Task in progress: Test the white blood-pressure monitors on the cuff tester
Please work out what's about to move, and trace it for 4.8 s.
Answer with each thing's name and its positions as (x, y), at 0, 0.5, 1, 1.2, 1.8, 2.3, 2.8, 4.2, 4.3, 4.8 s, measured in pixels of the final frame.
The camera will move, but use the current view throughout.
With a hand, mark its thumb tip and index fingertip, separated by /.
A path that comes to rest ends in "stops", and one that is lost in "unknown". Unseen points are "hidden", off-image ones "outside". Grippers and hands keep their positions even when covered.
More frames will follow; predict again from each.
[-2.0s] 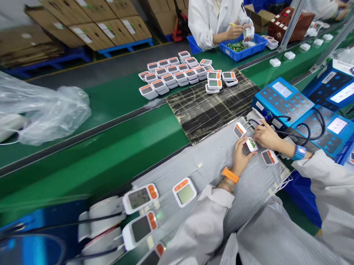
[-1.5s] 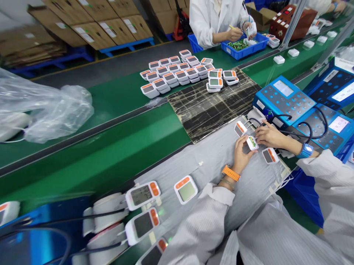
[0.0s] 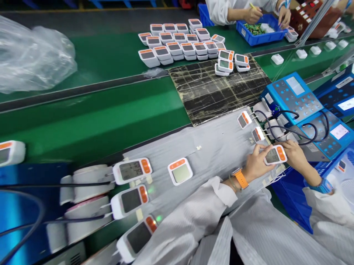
white and orange blood-pressure monitor: (275, 155) (249, 142) (232, 79) (222, 76) (221, 65) (226, 69) stops
white and orange blood-pressure monitor: (180, 171) (180, 171) (180, 171) (180, 171) (180, 171) (180, 171) (183, 167) (265, 156) stops
left hand: (273, 165)/(272, 146) (251, 153)/(243, 134) (227, 142)/(222, 133) (227, 142)/(223, 132) (229, 143)/(225, 132) (230, 154)/(222, 153) (192, 169)/(174, 163) (271, 166)/(264, 151) stops
right hand: (280, 150)/(276, 151) (254, 151)/(247, 135) (231, 86)/(232, 75) (221, 81)/(222, 71) (220, 69)/(219, 61) (182, 147)/(180, 148) (182, 163)/(185, 160) (272, 150)/(268, 152) stops

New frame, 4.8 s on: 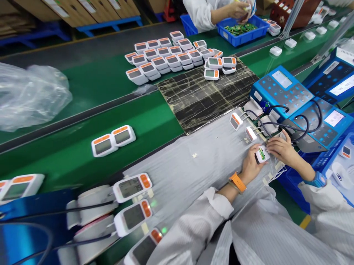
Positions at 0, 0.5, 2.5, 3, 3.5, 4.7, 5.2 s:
white and orange blood-pressure monitor: (123, 135) (123, 135) (123, 135) (182, 116) hidden (224, 145) (224, 145)
white and orange blood-pressure monitor: (103, 145) (103, 145) (103, 145) (169, 124) (209, 144) (202, 154) (202, 154)
white and orange blood-pressure monitor: (21, 188) (21, 188) hidden (72, 156) (173, 163) (190, 163) (190, 163)
white and orange blood-pressure monitor: outside outside hidden (50, 162) (151, 168) (171, 170) (171, 170)
white and orange blood-pressure monitor: (132, 187) (132, 187) (132, 187) (132, 187) (132, 187) (131, 185) (168, 137)
left hand: (269, 162)/(259, 149) (269, 162)/(260, 149) (109, 147)/(70, 138) (108, 149)/(84, 150) (191, 158)/(178, 154) (124, 196)/(129, 197) (130, 193)/(133, 190)
right hand: (268, 149)/(265, 150) (270, 150)/(267, 154) (184, 128)/(179, 127) (153, 135)/(143, 124) (203, 157)/(194, 147) (134, 198)/(132, 176) (174, 138)/(172, 130)

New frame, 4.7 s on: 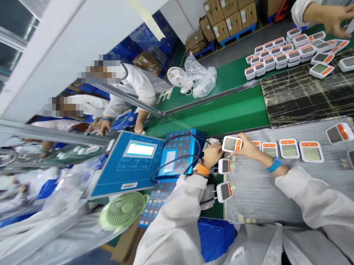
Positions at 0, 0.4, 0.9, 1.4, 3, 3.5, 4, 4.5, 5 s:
white and orange blood-pressure monitor: (255, 146) (255, 146) (255, 146) (255, 146) (255, 146) (255, 146) (255, 146) (254, 148) (228, 146)
white and orange blood-pressure monitor: (232, 144) (259, 122) (310, 77) stops
white and orange blood-pressure monitor: (225, 166) (225, 166) (225, 166) (225, 166) (262, 127) (290, 94) (318, 61) (321, 64) (321, 64)
left hand: (223, 149)/(223, 150) (225, 149)/(226, 148) (225, 149)/(225, 144) (211, 164)/(217, 161) (220, 166)/(221, 167) (219, 165)/(221, 166) (224, 159)/(221, 157) (218, 145)/(224, 145) (221, 145)/(223, 145)
right hand: (231, 153)/(234, 139) (264, 125)/(264, 118) (325, 82)/(328, 73) unknown

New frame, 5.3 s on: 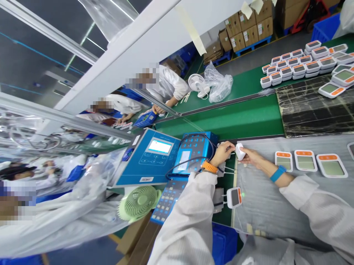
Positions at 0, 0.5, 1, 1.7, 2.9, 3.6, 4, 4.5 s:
white and orange blood-pressure monitor: (284, 161) (284, 161) (284, 161) (284, 161) (240, 169) stops
left hand: (235, 148)/(235, 149) (235, 151)/(236, 151) (236, 152)/(236, 154) (239, 160)/(239, 146) (234, 166)/(234, 166) (235, 165)/(236, 167) (234, 170)/(236, 169) (237, 173)/(236, 174)
right hand: (240, 148)/(237, 151) (241, 146)/(238, 151) (239, 149)/(236, 147) (251, 167)/(250, 156) (240, 162)/(236, 167) stops

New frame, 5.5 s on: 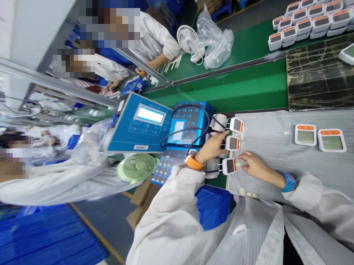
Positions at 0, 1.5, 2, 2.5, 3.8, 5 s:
white and orange blood-pressure monitor: (305, 135) (305, 135) (305, 135) hidden (232, 166) (230, 166)
white and orange blood-pressure monitor: (230, 166) hidden outside hidden hidden hidden

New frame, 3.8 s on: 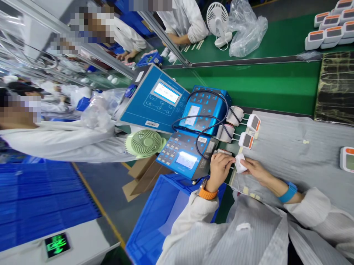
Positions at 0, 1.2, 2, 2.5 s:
left hand: (234, 160)/(235, 161) (232, 168)/(235, 165) (237, 173)/(232, 155) (241, 180)/(233, 162)
right hand: (239, 160)/(235, 161) (234, 161)/(234, 157) (241, 171)/(241, 163) (236, 182)/(239, 179)

